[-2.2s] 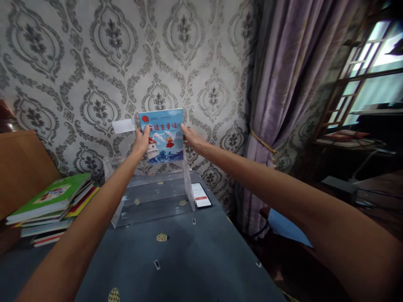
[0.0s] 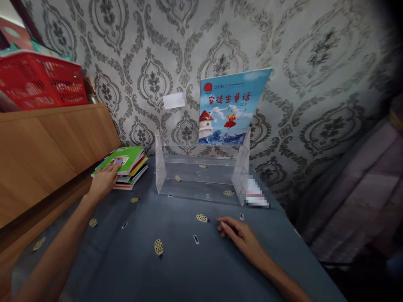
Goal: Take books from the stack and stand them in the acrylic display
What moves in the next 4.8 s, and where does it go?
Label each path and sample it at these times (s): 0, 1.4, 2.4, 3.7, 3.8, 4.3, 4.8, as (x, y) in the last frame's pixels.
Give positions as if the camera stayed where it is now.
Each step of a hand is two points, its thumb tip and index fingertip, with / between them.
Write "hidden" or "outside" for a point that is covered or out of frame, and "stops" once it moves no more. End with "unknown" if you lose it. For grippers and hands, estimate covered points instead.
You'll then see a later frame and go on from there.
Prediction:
green Journey to the West book: (119, 160) (132, 224) (145, 248) (181, 234) stops
left hand: (117, 175)/(122, 164) (132, 233)/(132, 222) (151, 218)/(151, 205) (207, 257)/(204, 237) (207, 256)/(204, 238) (207, 250)/(204, 239) (209, 260)/(205, 239)
right hand: (221, 222)/(215, 225) (219, 225)/(213, 224) (219, 227)/(212, 225) (221, 231)/(210, 227) (220, 232)/(211, 229) (220, 234)/(211, 231) (223, 236)/(215, 233)

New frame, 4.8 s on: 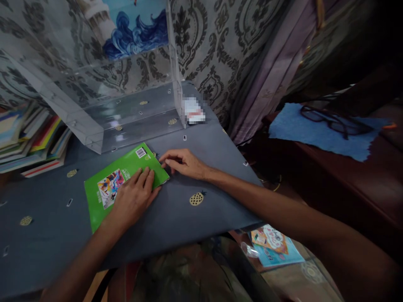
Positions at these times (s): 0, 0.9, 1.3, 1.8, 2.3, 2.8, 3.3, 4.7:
green Journey to the West book: (123, 181) (123, 183) (122, 184) (122, 185) (122, 185) (121, 184) (121, 182) (126, 191)
left hand: (159, 185)/(155, 172) (153, 180)/(153, 172) (153, 180)/(153, 171) (152, 181)/(154, 171) (152, 183)/(155, 172) (154, 184)/(155, 173) (157, 186)/(155, 172) (106, 193)/(103, 187)
right hand: (166, 161)/(159, 163) (168, 167)/(160, 168) (168, 170)/(165, 174) (169, 166)/(164, 168) (170, 170)/(163, 172) (172, 174)/(165, 176) (173, 182)/(167, 182) (160, 181)/(162, 167)

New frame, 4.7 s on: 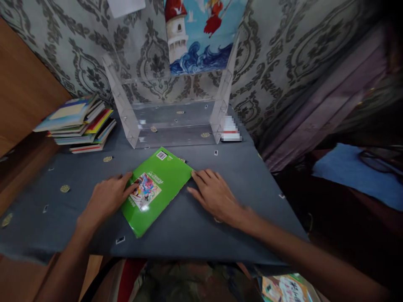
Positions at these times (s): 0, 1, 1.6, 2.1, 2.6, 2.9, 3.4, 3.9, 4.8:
green Journey to the West book: (153, 187) (161, 177) (160, 177) (162, 180) (162, 180) (163, 180) (163, 180) (163, 180) (159, 180)
left hand: (136, 184)/(132, 177) (154, 186)/(158, 175) (174, 214)/(176, 196) (173, 214)/(175, 198) (167, 211)/(176, 198) (165, 210)/(175, 199) (164, 209)/(175, 198) (168, 211)/(176, 198) (169, 229)/(179, 214)
right hand: (187, 188)/(190, 175) (179, 156)/(177, 147) (183, 182)/(176, 177) (188, 208)/(180, 209) (191, 208)/(180, 205) (191, 209)/(179, 205) (191, 209)/(178, 205) (192, 211)/(180, 209) (193, 225)/(183, 217)

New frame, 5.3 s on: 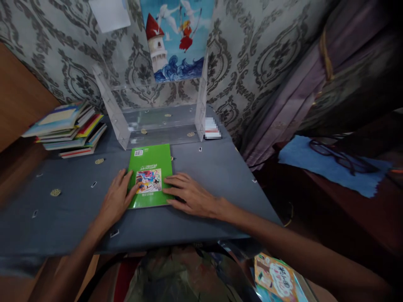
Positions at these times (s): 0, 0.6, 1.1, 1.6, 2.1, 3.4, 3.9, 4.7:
green Journey to the West book: (150, 175) (151, 175) (148, 176) (148, 178) (169, 188) (175, 193) (173, 195) (155, 146)
left hand: (138, 185)/(134, 172) (137, 186)/(134, 172) (134, 184)/(134, 172) (121, 181)/(139, 176) (159, 210)/(176, 204) unknown
right hand: (167, 202)/(162, 193) (158, 160)/(159, 148) (150, 200)/(143, 183) (151, 201)/(145, 182) (181, 189)/(172, 185) (198, 224)/(190, 199) (198, 206)/(187, 184) (174, 152)/(168, 152)

